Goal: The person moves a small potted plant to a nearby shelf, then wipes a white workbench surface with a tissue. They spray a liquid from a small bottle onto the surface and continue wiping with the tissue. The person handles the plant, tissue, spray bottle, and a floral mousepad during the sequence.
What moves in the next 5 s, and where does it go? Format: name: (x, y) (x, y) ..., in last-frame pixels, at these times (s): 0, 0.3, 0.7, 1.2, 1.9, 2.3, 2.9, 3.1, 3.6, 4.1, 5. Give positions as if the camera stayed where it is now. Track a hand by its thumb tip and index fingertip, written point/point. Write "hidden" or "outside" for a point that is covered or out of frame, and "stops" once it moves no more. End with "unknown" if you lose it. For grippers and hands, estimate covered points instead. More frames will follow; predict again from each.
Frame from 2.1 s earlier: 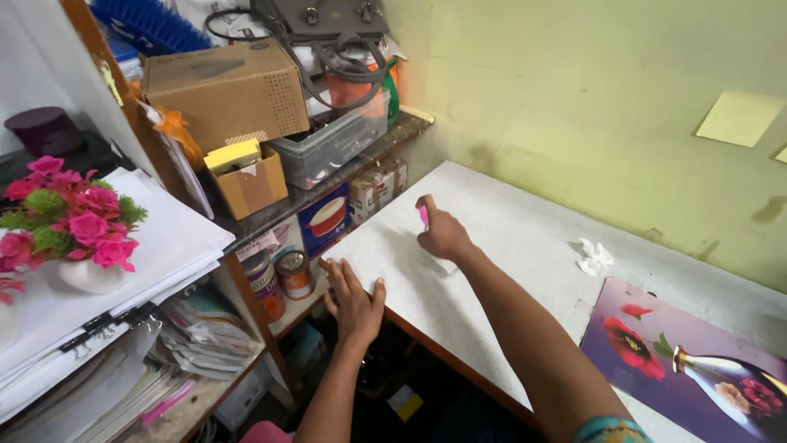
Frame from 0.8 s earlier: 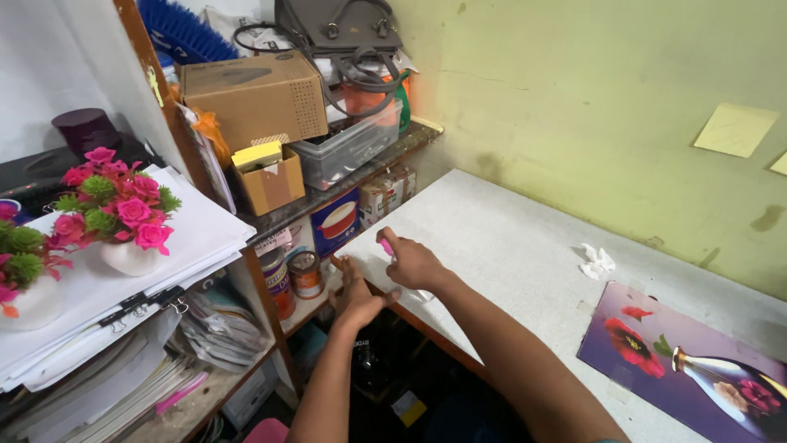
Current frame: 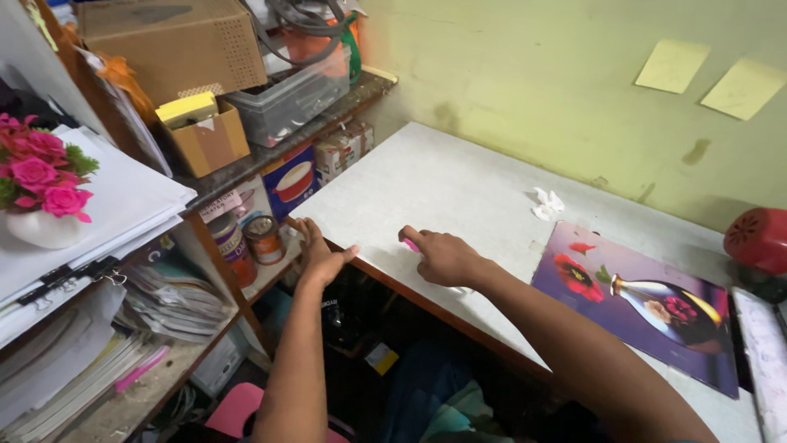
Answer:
clear spray bottle with pink top: (438, 265) (454, 257) (476, 231) (421, 230) (408, 194) (428, 191) (462, 192) (481, 197) (514, 253) (511, 242) (615, 246)
left hand: (358, 248)/(304, 217) (358, 246)/(310, 220) (357, 251)/(331, 222) (364, 253)/(338, 220) (361, 252)/(338, 218) (363, 255)/(339, 219) (363, 255)/(340, 219) (361, 254)/(339, 221) (395, 259)/(393, 226) (465, 262)/(453, 236) (466, 262)/(459, 242)
right hand: (428, 266)/(403, 239) (451, 257)/(426, 227) (469, 228)/(457, 196) (416, 227)/(396, 198) (401, 188)/(394, 156) (423, 187)/(415, 155) (458, 185)/(454, 155) (475, 189)/(474, 159) (510, 220)/(531, 191) (498, 220)/(510, 194) (613, 219)/(663, 201)

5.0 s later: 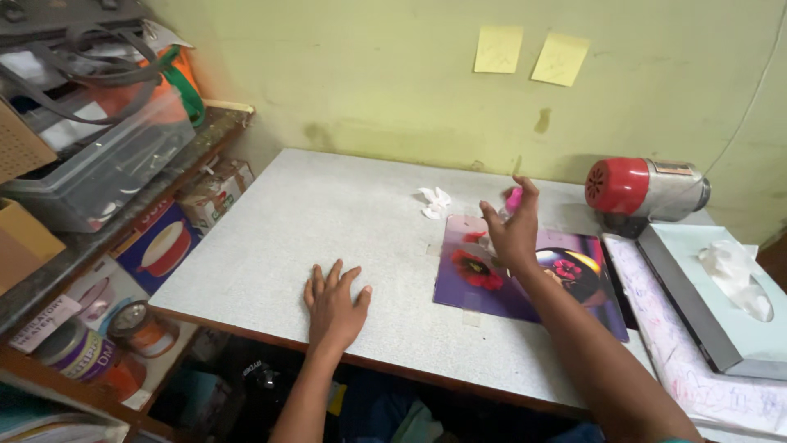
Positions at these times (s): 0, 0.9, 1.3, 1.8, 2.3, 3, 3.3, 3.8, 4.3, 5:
crumpled white tissue: (434, 202) (383, 190) (419, 171) (304, 214) (458, 195) (366, 243) (372, 251) (366, 248) (368, 242) (392, 248)
left hand: (368, 290)/(357, 271) (285, 254)/(276, 239) (289, 251)/(273, 237) (267, 241)/(254, 228) (267, 241)/(261, 234) (273, 244)/(267, 239) (340, 265)/(336, 264) (356, 243)/(351, 242) (346, 235)/(350, 234) (316, 244)/(307, 235)
right hand: (487, 205)/(521, 178) (360, 212)/(378, 188) (383, 175)/(417, 172) (291, 243)/(303, 213) (410, 202)/(456, 195) (369, 278)/(366, 244) (378, 256)/(383, 250) (372, 237)/(379, 237) (378, 229)/(378, 231) (362, 273)/(376, 239)

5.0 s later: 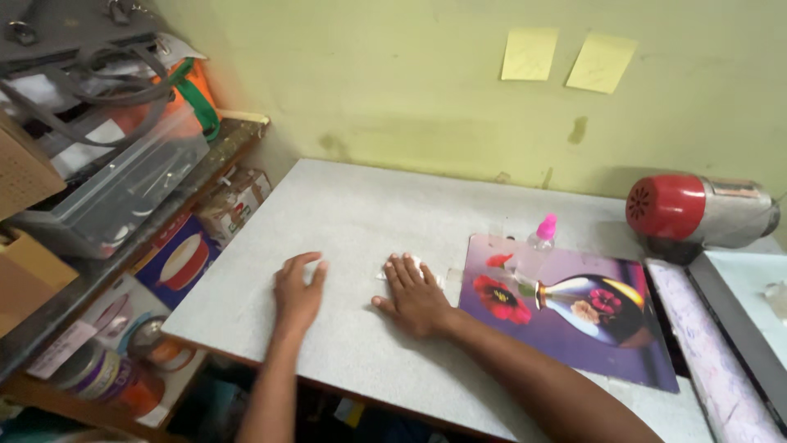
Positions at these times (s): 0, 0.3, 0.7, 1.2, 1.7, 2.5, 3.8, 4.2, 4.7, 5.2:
crumpled white tissue: (406, 271) (424, 209) (432, 185) (367, 172) (358, 162) (308, 151) (242, 231) (208, 283) (190, 316) (232, 265)
left hand: (325, 265)/(317, 255) (274, 264)/(266, 251) (274, 261)/(255, 239) (271, 256)/(252, 238) (269, 257)/(250, 240) (268, 257)/(250, 237) (132, 300)/(145, 291) (130, 356)/(154, 343) (157, 345)/(178, 333) (233, 281)/(228, 275)
right hand: (373, 298)/(389, 259) (400, 217)/(416, 195) (388, 162)/(434, 163) (317, 167)/(350, 152) (314, 173)/(353, 155) (274, 173)/(300, 149) (213, 274)/(231, 231) (175, 343)/(195, 283) (197, 368)/(178, 330) (239, 301)/(224, 280)

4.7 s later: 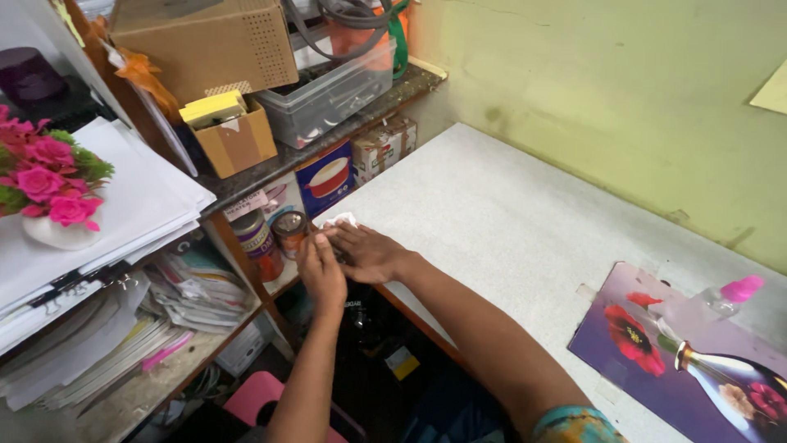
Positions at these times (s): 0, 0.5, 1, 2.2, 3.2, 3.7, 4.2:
crumpled white tissue: (342, 225) (385, 198) (437, 160) (524, 171) (402, 193) (525, 194) (581, 249)
left hand: (320, 236)/(333, 234) (389, 212)/(384, 205) (426, 224)/(407, 208) (403, 213)/(405, 214) stops
right hand: (334, 268)/(328, 232) (380, 230)/(372, 208) (429, 174)/(433, 156) (488, 178)/(515, 163) (391, 221)/(394, 194) (510, 204)/(525, 185) (554, 259)/(583, 240)

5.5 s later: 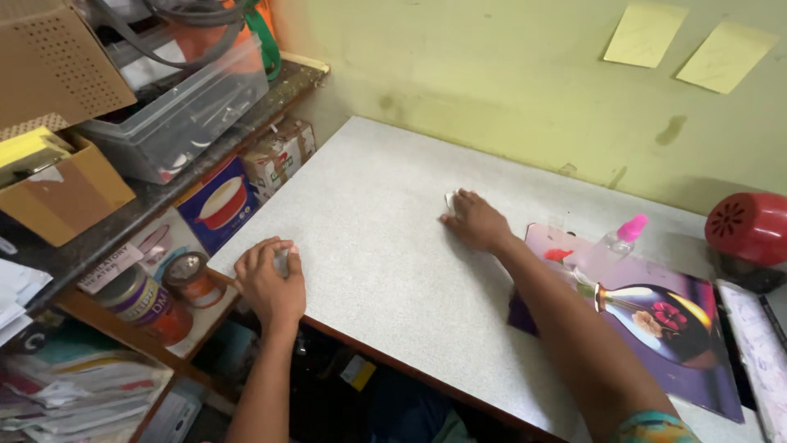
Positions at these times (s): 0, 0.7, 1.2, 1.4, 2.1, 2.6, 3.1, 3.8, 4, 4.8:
crumpled white tissue: (454, 201) (408, 261) (406, 276) (414, 274) (427, 284) (438, 280) (410, 275) (419, 268) (409, 259) (446, 254)
left hand: (295, 252)/(290, 246) (412, 272)/(409, 272) (404, 266)/(412, 273) (408, 269)/(415, 278) (414, 285)/(422, 277) (415, 291)/(423, 276) (416, 264)/(402, 245) (415, 253)/(416, 245) (411, 246)/(404, 236) (432, 255)/(432, 270)
right hand: (444, 217)/(455, 197) (425, 242)/(422, 238) (412, 282)/(410, 261) (426, 243)/(424, 242) (430, 261)/(418, 241) (462, 243)/(469, 232) (430, 262)/(430, 236) (440, 291)/(422, 246) (435, 284)/(423, 258) (462, 237)/(470, 222)

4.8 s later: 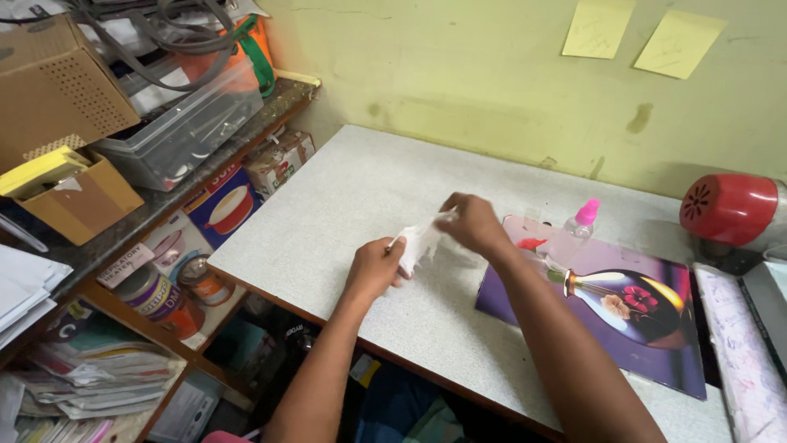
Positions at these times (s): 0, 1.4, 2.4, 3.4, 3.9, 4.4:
crumpled white tissue: (421, 241) (386, 155) (272, 288) (317, 234) (383, 186) (475, 199)
left hand: (404, 242)/(408, 257) (267, 235)/(263, 231) (231, 288)/(242, 274) (305, 241)/(282, 232) (334, 250)/(326, 250) (327, 262)/(322, 258)
right hand: (435, 224)/(443, 211) (359, 174)/(385, 150) (277, 334)/(259, 287) (305, 259)/(298, 231) (360, 197)/(369, 176) (448, 207)/(472, 188)

